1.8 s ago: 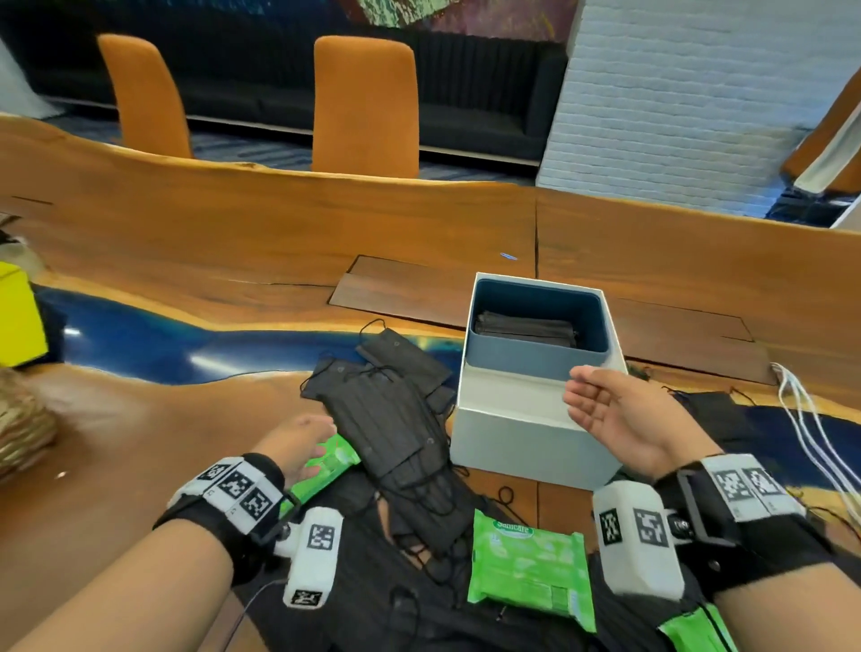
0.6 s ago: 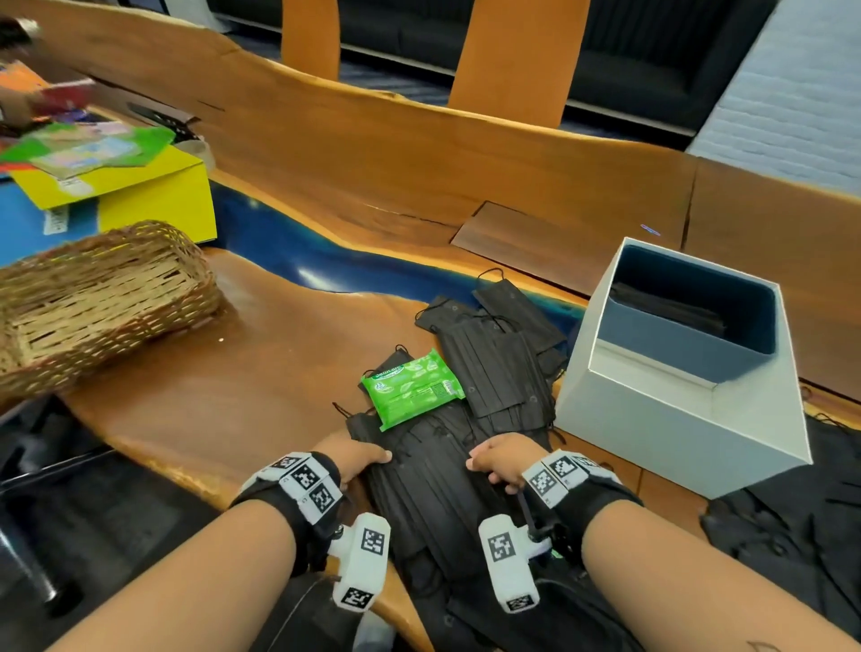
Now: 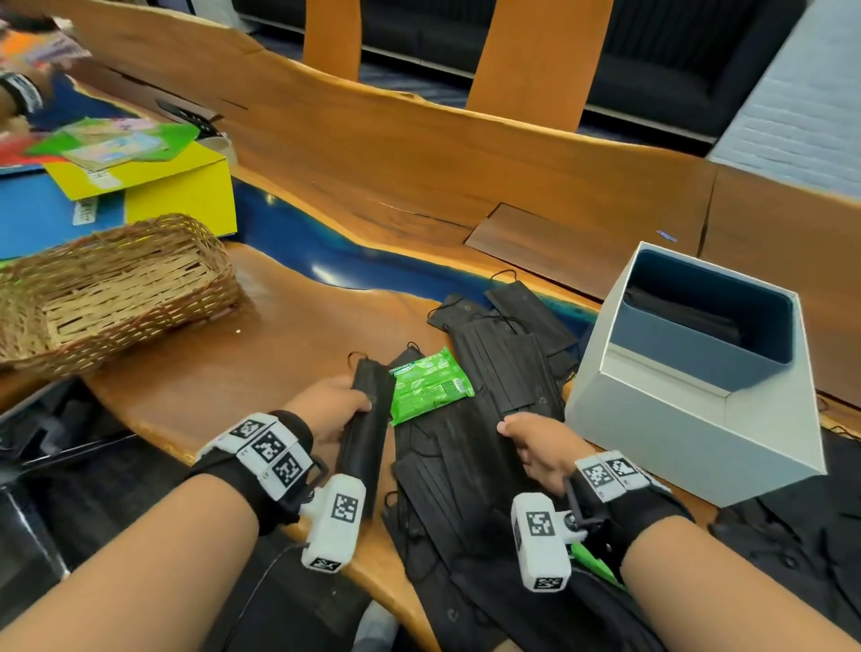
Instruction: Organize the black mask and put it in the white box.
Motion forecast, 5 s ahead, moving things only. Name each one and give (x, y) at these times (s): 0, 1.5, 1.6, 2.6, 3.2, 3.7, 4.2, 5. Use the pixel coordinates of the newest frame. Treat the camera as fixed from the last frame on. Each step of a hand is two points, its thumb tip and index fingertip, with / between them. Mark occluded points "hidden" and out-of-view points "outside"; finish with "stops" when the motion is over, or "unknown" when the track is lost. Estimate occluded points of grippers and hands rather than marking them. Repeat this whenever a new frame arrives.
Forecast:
stack of black face masks: (366, 430) (436, 418) (416, 421) (381, 420) (378, 420) (468, 406) (482, 406) (492, 408)
left hand: (366, 403)/(376, 396) (438, 387)/(456, 374) (418, 391)/(434, 373) (377, 389)/(392, 374) (365, 390)/(380, 372) (420, 357)/(444, 344) (447, 354)/(471, 346) (480, 335)/(514, 353)
right hand: (495, 428)/(490, 432) (516, 419)/(510, 425) (527, 445)/(520, 455) (481, 466)/(496, 463) (461, 465)/(466, 443) (531, 382)/(513, 376) (531, 377)/(512, 368) (529, 370)/(514, 351)

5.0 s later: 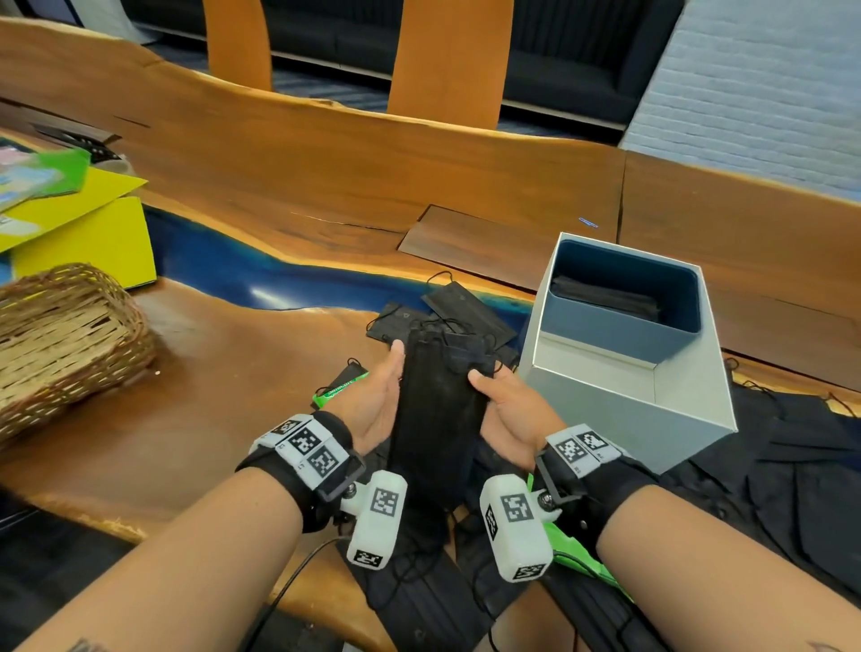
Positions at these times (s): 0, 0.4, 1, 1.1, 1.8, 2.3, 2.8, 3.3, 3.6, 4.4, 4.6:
stack of black face masks: (439, 414) (441, 416) (439, 418) (438, 418) (508, 342) (662, 285) (611, 281) (605, 298) (604, 303) (607, 297) (607, 297)
left hand: (410, 346)/(449, 358) (431, 410)/(435, 377) (423, 416)/(427, 396) (430, 423)/(429, 396) (497, 307)/(513, 310) (542, 318)/(527, 305) (543, 323)/(536, 306) (545, 314)/(551, 302) (542, 319)/(541, 306) stops
right hand: (465, 373)/(450, 355) (458, 412)/(466, 360) (454, 393)/(464, 358) (452, 390)/(454, 337) (571, 323)/(558, 325) (750, 306)/(733, 298) (674, 292)/(673, 282) (663, 302)/(656, 281) (656, 304)/(660, 289) (637, 318)/(629, 319) (638, 315)/(630, 316)

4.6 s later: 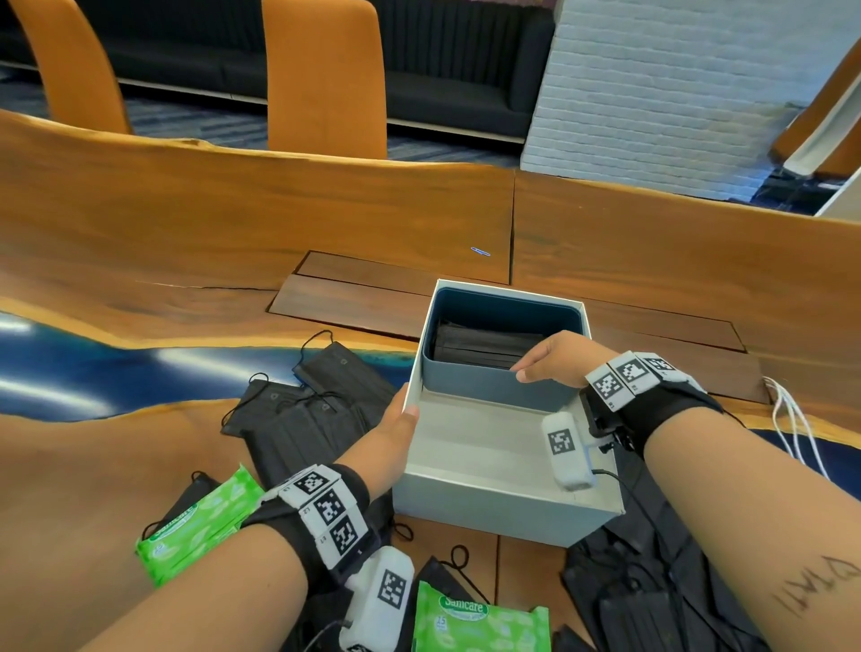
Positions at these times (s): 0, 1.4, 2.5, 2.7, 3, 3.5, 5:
stack of black face masks: hidden outside outside (201, 650) (154, 603) (175, 575) (263, 570)
left hand: (409, 399)/(412, 380) (196, 635)/outside (201, 646)/(193, 626) (177, 637)/(177, 625) (132, 584)/(140, 545) (160, 575)/(177, 522) (251, 608)/(260, 542)
right hand: (517, 372)/(512, 371) (345, 591)/(380, 594) (365, 583)/(362, 559) (343, 567)/(334, 582) (347, 537)/(340, 556) (371, 556)/(338, 548) (257, 561)/(264, 519)

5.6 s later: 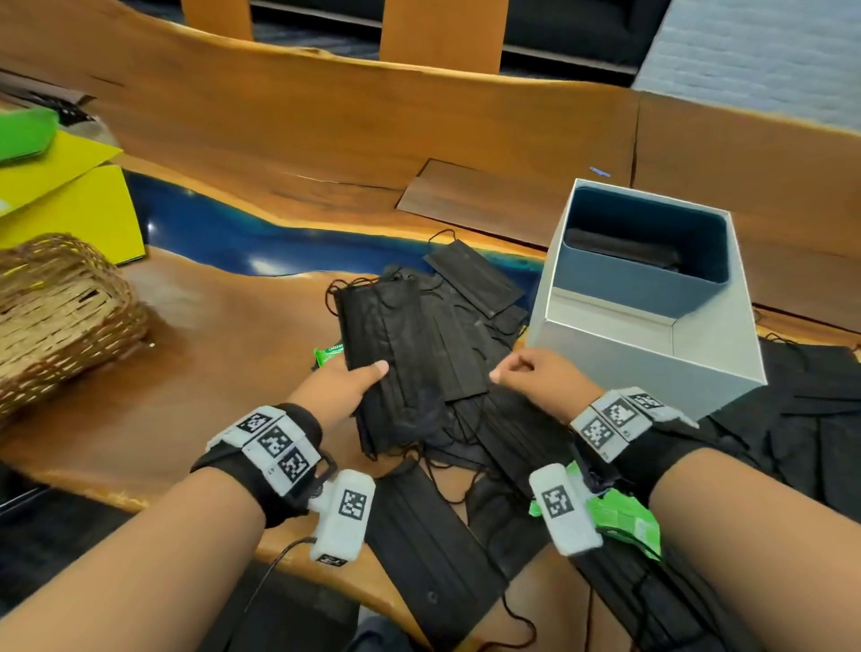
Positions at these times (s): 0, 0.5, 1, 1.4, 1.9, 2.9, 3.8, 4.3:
stack of black face masks: (391, 363) (391, 357) (408, 342) (474, 318) (488, 341) (475, 371) (693, 327) (752, 222)
left hand: (395, 356)/(392, 358) (385, 349)/(389, 343) (396, 331)/(406, 332) (422, 276)/(463, 296) (473, 311)/(487, 315) (476, 381)/(466, 362) (652, 288)/(636, 300) (594, 213)/(600, 236)
right hand: (487, 371)/(495, 377) (516, 410)/(528, 413) (522, 299)/(534, 316) (519, 295)/(514, 307) (504, 321)/(503, 331) (497, 377)/(489, 352) (682, 291)/(677, 291) (760, 263)/(740, 262)

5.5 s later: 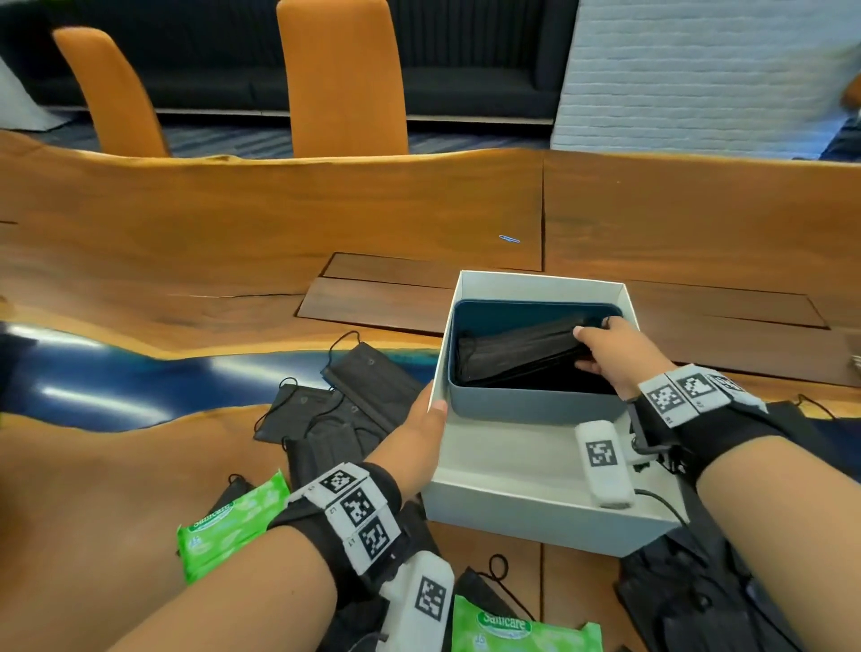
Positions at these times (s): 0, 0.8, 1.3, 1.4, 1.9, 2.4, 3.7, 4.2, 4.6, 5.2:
blue plastic bin: (535, 360) (535, 359) (533, 357) (533, 354) (533, 352) (537, 335) (530, 354) stops
left hand: (444, 389)/(442, 369) (437, 392)/(438, 374) (441, 387)/(438, 375) (443, 385)/(441, 375) (440, 392)/(439, 375) (442, 390)/(441, 375) (249, 587)/(249, 616) outside outside (198, 569)/(220, 562)
right hand: (569, 328)/(579, 327) (548, 411)/(534, 366) (553, 400)/(568, 357) (548, 389)/(556, 363) (556, 375)/(563, 364) (559, 365)/(564, 356) (435, 557)/(429, 572) (438, 640)/(445, 592) (438, 629)/(454, 614) (442, 577)/(420, 600)

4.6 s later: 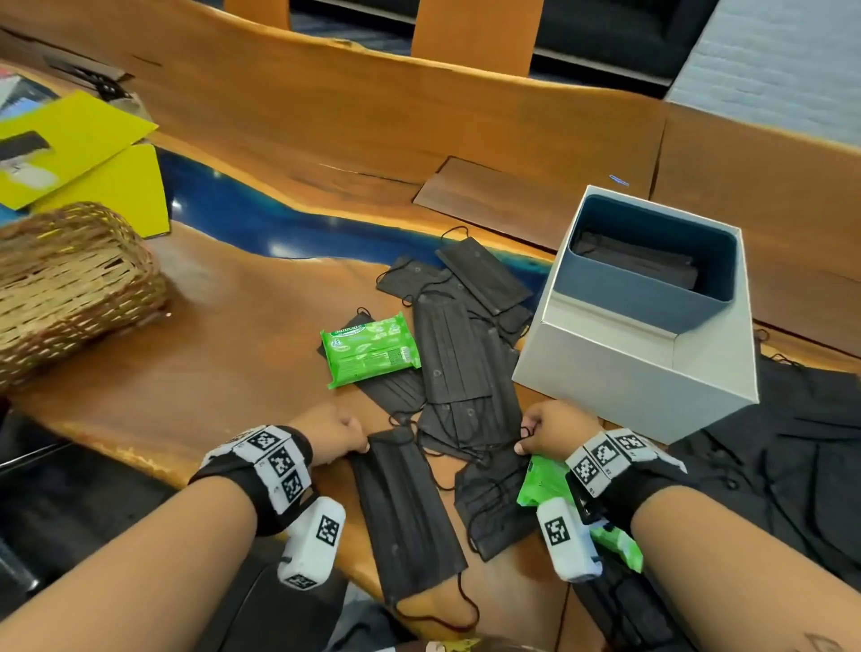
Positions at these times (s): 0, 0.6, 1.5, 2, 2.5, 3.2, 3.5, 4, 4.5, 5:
stack of black face masks: (406, 514) (394, 399) (480, 345) (480, 362) (466, 375) (463, 371) (468, 352) (472, 380) (393, 319) (376, 287)
left hand: (367, 446)/(362, 450) (365, 344)/(386, 341) (430, 307)/(454, 287) (435, 274)/(467, 289) (450, 294)/(468, 315) (445, 362)/(460, 349) (448, 356)/(461, 319) (456, 385)/(469, 363) (383, 303)/(397, 280) (367, 283)/(384, 263)
right hand: (511, 451)/(529, 441) (536, 405)/(520, 412) (528, 319)/(522, 315) (504, 355)/(488, 359) (483, 379)/(477, 373) (477, 373)/(497, 371) (482, 380)/(482, 340) (479, 379)/(475, 360) (501, 399)/(515, 406) (489, 396)/(502, 397)

